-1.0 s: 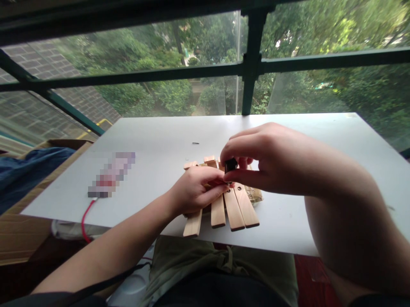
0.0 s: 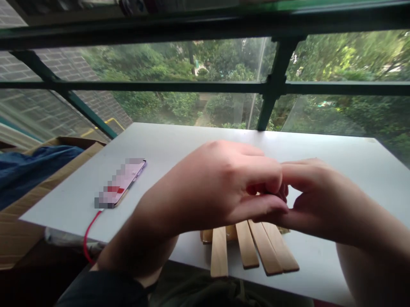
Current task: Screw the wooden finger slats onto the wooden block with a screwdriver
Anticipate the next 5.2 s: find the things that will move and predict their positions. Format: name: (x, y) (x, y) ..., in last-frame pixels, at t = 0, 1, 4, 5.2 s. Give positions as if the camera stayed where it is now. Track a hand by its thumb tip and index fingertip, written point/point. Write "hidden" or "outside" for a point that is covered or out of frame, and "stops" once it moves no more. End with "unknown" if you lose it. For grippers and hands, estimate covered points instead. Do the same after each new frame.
black-handled screwdriver: (270, 199) (265, 205) (272, 209) (273, 204)
left hand: (276, 201)/(270, 200) (264, 201)/(277, 207) (295, 222)/(288, 225) (287, 220)/(290, 217)
right hand: (257, 214)/(277, 209) (262, 223)/(257, 212) unknown

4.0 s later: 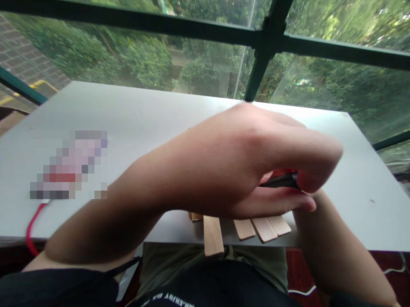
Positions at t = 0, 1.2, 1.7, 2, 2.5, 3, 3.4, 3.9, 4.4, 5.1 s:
black-handled screwdriver: (279, 181) (281, 175) (286, 173) (289, 172) (287, 167) (284, 167) (285, 163) (286, 172) (283, 165) (278, 169)
left hand: (314, 194)/(298, 197) (303, 192)/(300, 188) (310, 187)/(298, 186) (308, 190)/(301, 190) (311, 174)/(292, 177) (295, 164)/(286, 173) (291, 170)/(286, 173) (296, 176)/(296, 171) (295, 170)/(291, 168) (255, 139)/(274, 140)

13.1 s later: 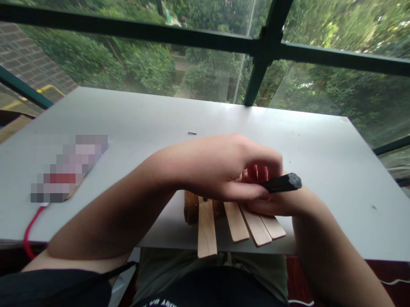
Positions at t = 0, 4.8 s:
left hand: (262, 191)/(270, 192) (284, 195)/(291, 195)

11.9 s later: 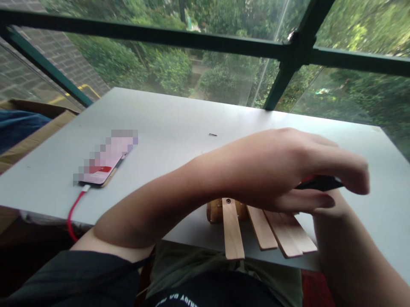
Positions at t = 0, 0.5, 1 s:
left hand: (333, 199)/(362, 211) (334, 197)/(356, 209) (330, 200)/(348, 209)

